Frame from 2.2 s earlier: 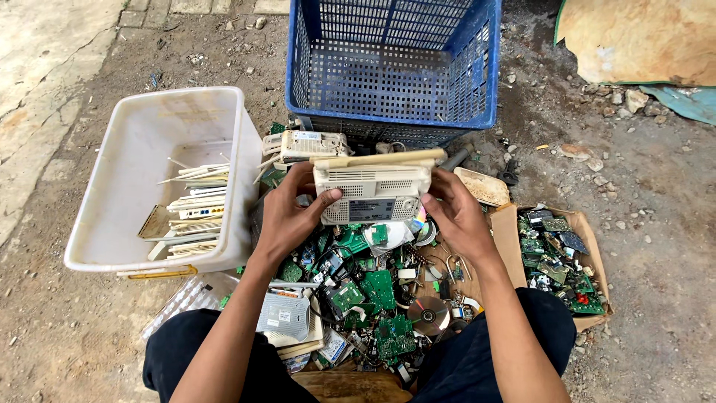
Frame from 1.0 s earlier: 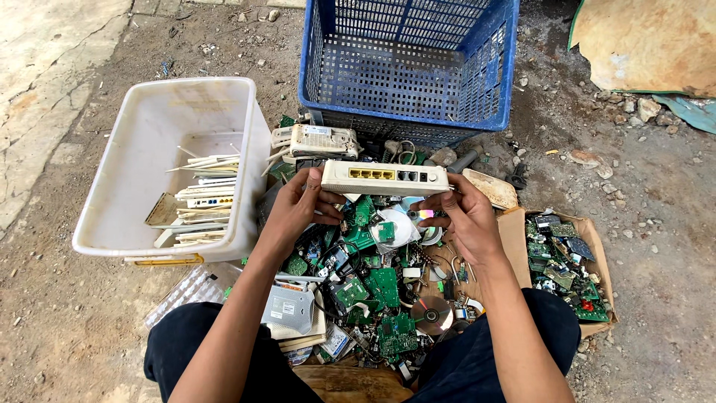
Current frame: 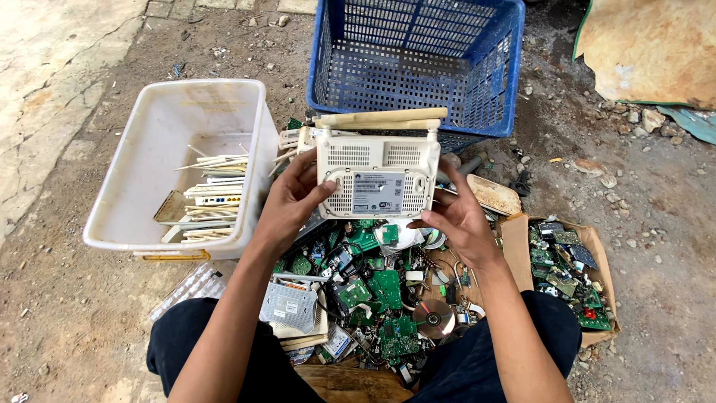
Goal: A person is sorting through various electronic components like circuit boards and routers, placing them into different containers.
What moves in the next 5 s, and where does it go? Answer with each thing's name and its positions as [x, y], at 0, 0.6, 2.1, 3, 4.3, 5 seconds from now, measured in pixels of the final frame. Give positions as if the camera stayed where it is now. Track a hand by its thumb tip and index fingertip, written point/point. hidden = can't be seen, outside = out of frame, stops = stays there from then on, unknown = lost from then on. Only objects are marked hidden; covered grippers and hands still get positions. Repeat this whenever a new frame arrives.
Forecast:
white router with cream antennas: [377, 174] [319, 262] [230, 150] stops
stained beige router with black antennas: [307, 140] [307, 140] [307, 140] [307, 140] [345, 143] [405, 170]
left hand: [336, 185]/[328, 146] [293, 278]/[294, 241] [359, 318]/[344, 301] [301, 283]/[289, 258] [320, 301]/[302, 274] [353, 195]/[338, 159]
right hand: [425, 217]/[437, 162] [373, 293]/[354, 236] [236, 154]/[237, 139] [415, 207]/[416, 204] [367, 156]/[378, 158] [452, 201]/[467, 173]

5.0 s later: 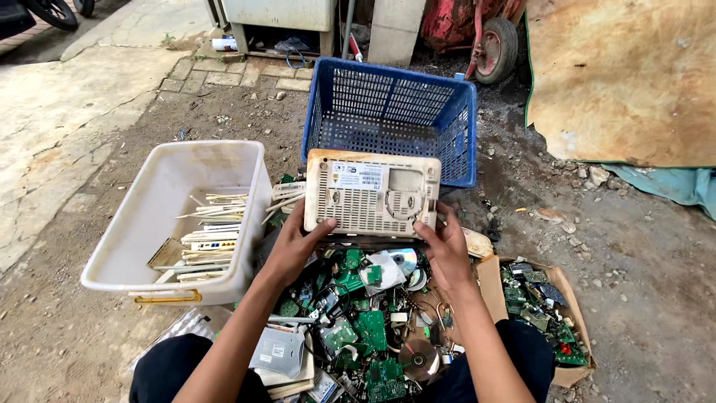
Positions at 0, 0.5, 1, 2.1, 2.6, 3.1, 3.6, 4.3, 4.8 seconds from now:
stained beige router with black antennas: [371, 195] [377, 211] [377, 226] [387, 241] [387, 240] [386, 238] [382, 235] [390, 223] [382, 227]
left hand: [333, 219]/[322, 194] [335, 213]/[338, 219] [340, 220]/[330, 224] [359, 243]/[356, 226] [352, 231]/[341, 215] [356, 253]/[347, 222] [354, 247]/[341, 215] [351, 225]/[333, 180] [352, 223]/[316, 173]
right hand: [413, 223]/[426, 203] [396, 270]/[431, 203] [418, 234]/[408, 230] [445, 224]/[432, 224] [449, 225]/[437, 224] [456, 220]/[445, 214] [399, 242]/[413, 203] [420, 249]/[433, 223] [424, 232]/[430, 211]

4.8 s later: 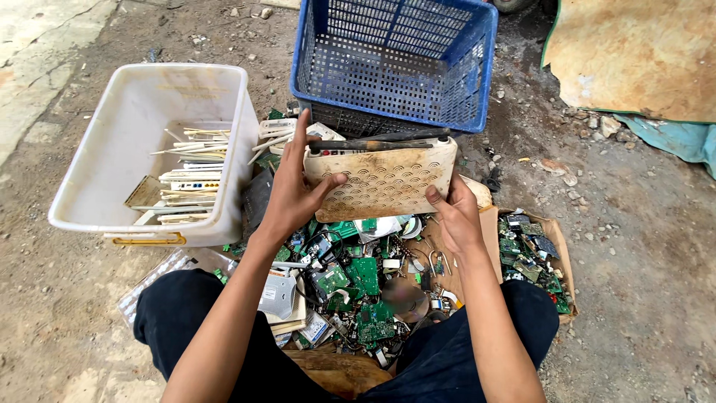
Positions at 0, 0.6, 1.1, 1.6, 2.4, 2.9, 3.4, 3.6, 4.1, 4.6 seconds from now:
stained beige router with black antennas: [380, 177] [334, 184] [241, 155] [159, 86] [215, 133] [205, 122] stops
square white router with white antennas: [323, 134] [323, 134] [323, 134] [323, 134] [323, 134] [323, 134] [323, 134] [323, 134] [323, 134] [305, 139]
left hand: [347, 171]/[304, 107] [315, 190]/[298, 161] [225, 154]/[199, 116] [192, 143]/[161, 133] [230, 188]/[222, 179] [264, 213]/[229, 181] [261, 218]/[254, 193] [267, 216]/[263, 195] [257, 253]/[246, 217] [269, 251]/[259, 211]
right hand: [427, 184]/[435, 160] [389, 208]/[416, 135] [283, 174]/[272, 135] [188, 101]/[179, 78] [216, 136]/[220, 129] [203, 132]/[190, 116] [347, 211]/[344, 206] [357, 192]/[354, 189] [340, 145]/[352, 141] [330, 153]/[338, 149]

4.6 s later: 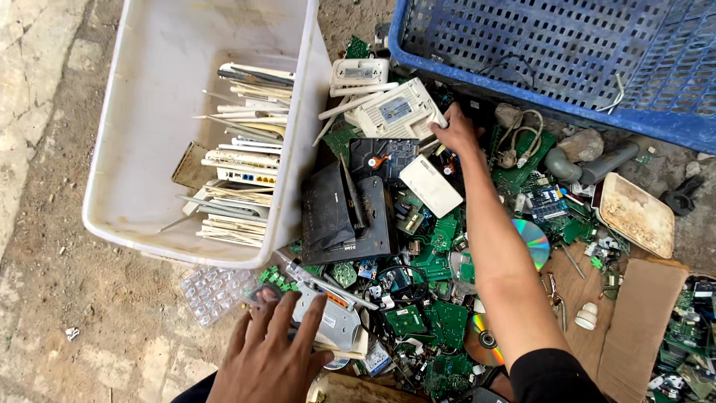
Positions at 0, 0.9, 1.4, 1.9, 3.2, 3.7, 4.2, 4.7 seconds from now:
square white router with white antennas: [399, 113] [423, 154] [534, 324] outside outside outside outside outside
left hand: [331, 358]/[321, 295] [321, 362]/[310, 313] [378, 343]/[330, 246] outside/[465, 334] outside outside outside [422, 385]/[436, 306]
right hand: [431, 128]/[444, 122] [438, 163]/[463, 151] [607, 247]/[615, 249] outside/[661, 387] outside outside outside outside

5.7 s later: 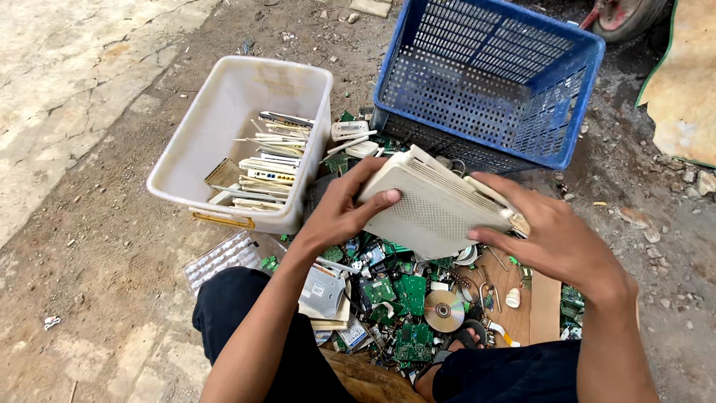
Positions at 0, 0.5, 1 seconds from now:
square white router with white antennas: [434, 206] [329, 138] [275, 94]
left hand: [396, 194]/[399, 174] [312, 169]/[253, 132] [338, 216]/[328, 202]
right hand: [474, 234]/[473, 177] [358, 147]/[355, 134] [294, 99]/[285, 87]

